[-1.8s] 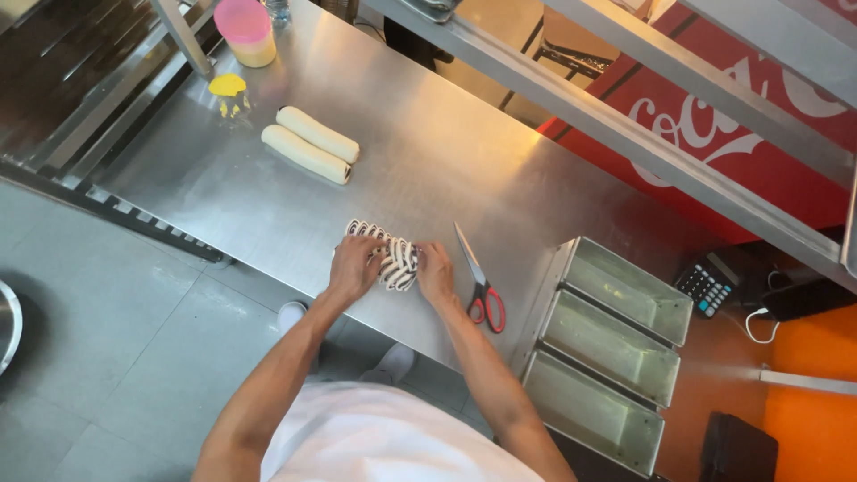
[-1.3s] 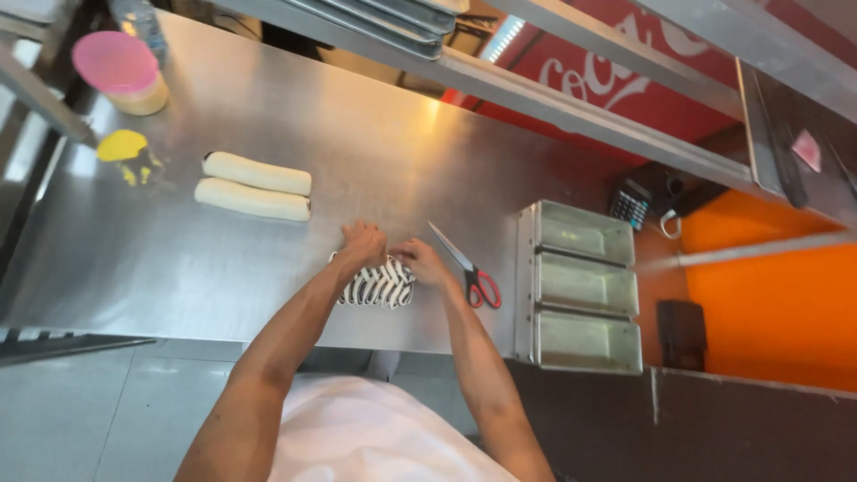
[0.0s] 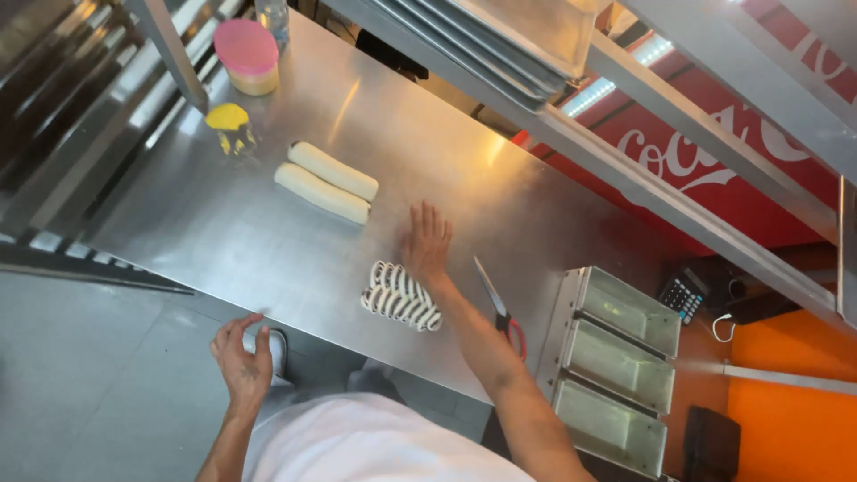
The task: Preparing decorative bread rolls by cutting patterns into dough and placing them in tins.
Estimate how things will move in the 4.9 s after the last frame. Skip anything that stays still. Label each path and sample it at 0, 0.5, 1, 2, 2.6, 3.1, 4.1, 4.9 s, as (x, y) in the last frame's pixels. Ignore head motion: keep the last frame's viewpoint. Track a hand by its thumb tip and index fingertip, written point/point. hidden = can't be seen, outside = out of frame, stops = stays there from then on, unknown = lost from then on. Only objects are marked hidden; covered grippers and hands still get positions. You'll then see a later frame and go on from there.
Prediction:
left hand: (265, 327)/(261, 318) (156, 338)/(149, 331) (297, 338)/(299, 322) (417, 347)/(427, 332) (377, 346)/(388, 333) (342, 339)/(366, 312) (397, 363)/(414, 339) (355, 342)/(366, 325)
right hand: (402, 233)/(413, 208) (371, 207)/(388, 184) (399, 221)/(403, 214) (438, 350)/(433, 336) (397, 362)/(398, 343) (358, 338)/(366, 315) (415, 360)/(416, 343) (381, 338)/(379, 322)

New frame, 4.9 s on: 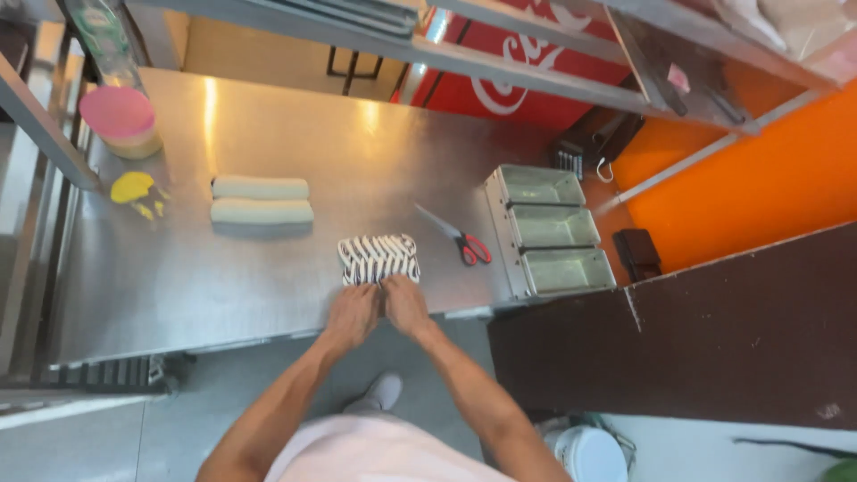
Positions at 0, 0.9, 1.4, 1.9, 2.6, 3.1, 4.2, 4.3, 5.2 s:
chocolate-striped patterned dough: (379, 260) (395, 249) (390, 251) (389, 257) (396, 253) stops
left hand: (375, 305)/(375, 290) (376, 283)/(374, 280) (301, 361)/(292, 358) (370, 277)/(361, 266) (416, 245)/(405, 229) (397, 236)/(383, 222) (405, 237)/(395, 224) (409, 241)/(406, 230) (415, 249)/(408, 225)
right hand: (392, 294)/(383, 285) (430, 245)/(417, 225) (395, 276)/(375, 253) (417, 218)/(411, 215) (410, 229)/(404, 223) (407, 223)/(401, 213) (421, 218)/(414, 210) (414, 228)/(408, 224) (411, 235)/(411, 223)

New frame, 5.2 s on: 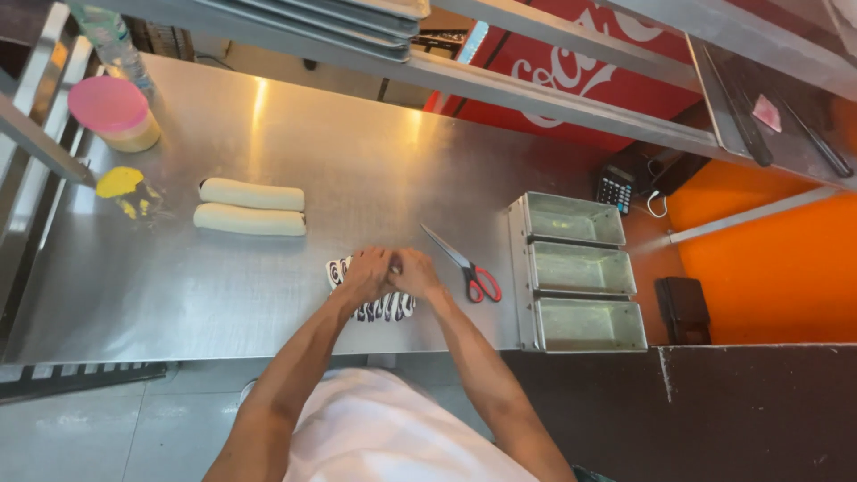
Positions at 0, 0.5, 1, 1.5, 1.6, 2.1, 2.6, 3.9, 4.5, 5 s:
left hand: (394, 288)/(390, 259) (351, 276)/(344, 265) (365, 276)/(353, 265) (376, 294)/(362, 275) (374, 289)/(363, 272) (375, 283)/(363, 272) (377, 287)/(362, 273) (373, 308)/(367, 289) (375, 315)/(371, 296) (370, 291)/(367, 231)
right hand: (388, 274)/(391, 259) (350, 270)/(351, 254) (354, 273)/(357, 262) (366, 277)/(374, 266) (365, 277)/(374, 268) (369, 274)/(378, 270) (370, 276)/(380, 265) (372, 299)/(381, 286) (372, 308)/(385, 297) (389, 285)/(395, 258)

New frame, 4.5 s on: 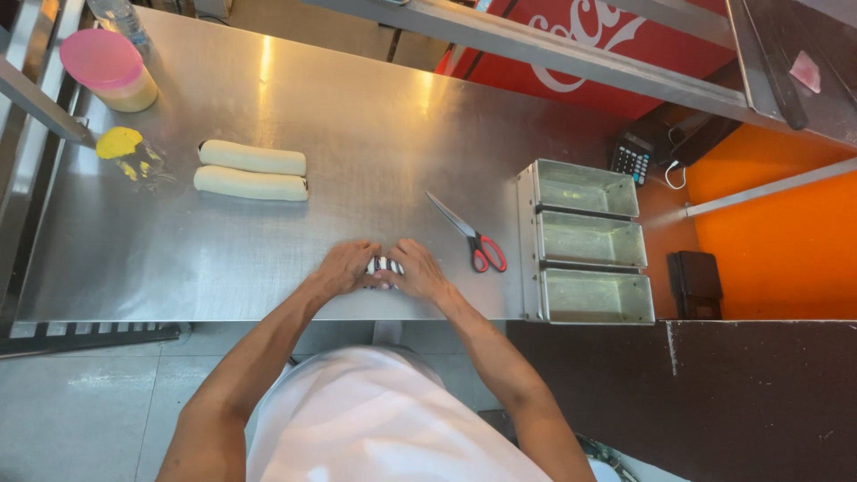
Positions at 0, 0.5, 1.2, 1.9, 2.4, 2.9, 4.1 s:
chocolate-striped patterned dough: (380, 270) (376, 263) (386, 221) (391, 184) (380, 219) (374, 270) (383, 270)
left hand: (380, 281)/(376, 261) (375, 256)/(372, 195) (382, 240)/(382, 181) (388, 184)/(393, 129) (358, 240)/(362, 196) (348, 289)/(352, 255) (350, 280)/(337, 244)
right hand: (377, 274)/(390, 263) (395, 251)/(401, 224) (389, 238)/(393, 191) (395, 186)/(399, 144) (403, 246)/(404, 206) (397, 293)/(395, 253) (422, 289)/(421, 259)

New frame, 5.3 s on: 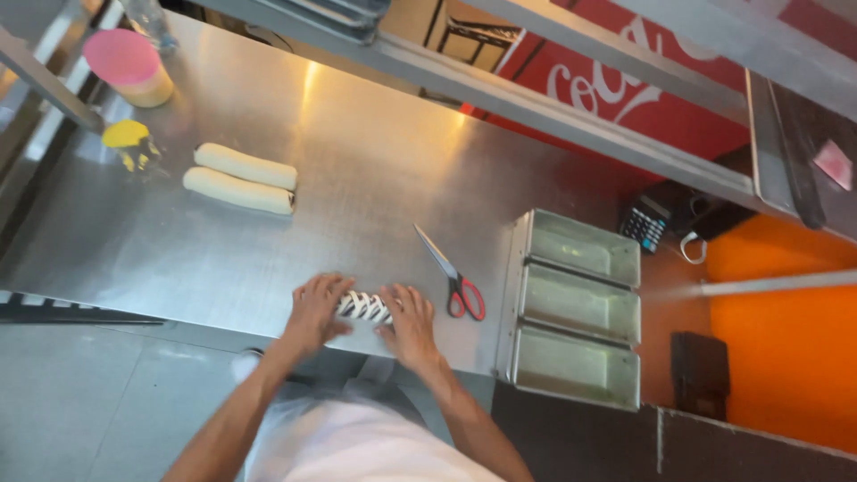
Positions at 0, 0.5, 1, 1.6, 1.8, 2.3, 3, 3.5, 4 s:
chocolate-striped patterned dough: (363, 307) (367, 245) (352, 291) (352, 291) (351, 292) (363, 304) (357, 304) (356, 303) (373, 309)
left hand: (346, 334)/(352, 284) (370, 216)/(363, 189) (286, 267)/(275, 235) (273, 295)/(271, 281) (308, 303)/(294, 275) (367, 357)/(371, 302) (298, 308)/(288, 281) (297, 310)/(293, 275) (346, 322)/(358, 296)
right hand: (380, 330)/(381, 292) (369, 218)/(388, 189) (361, 338)/(344, 311) (420, 314)/(426, 297) (399, 312)/(402, 298) (386, 336)/(381, 306) (420, 314)/(428, 298) (412, 326)/(418, 310) (400, 327)/(393, 303)

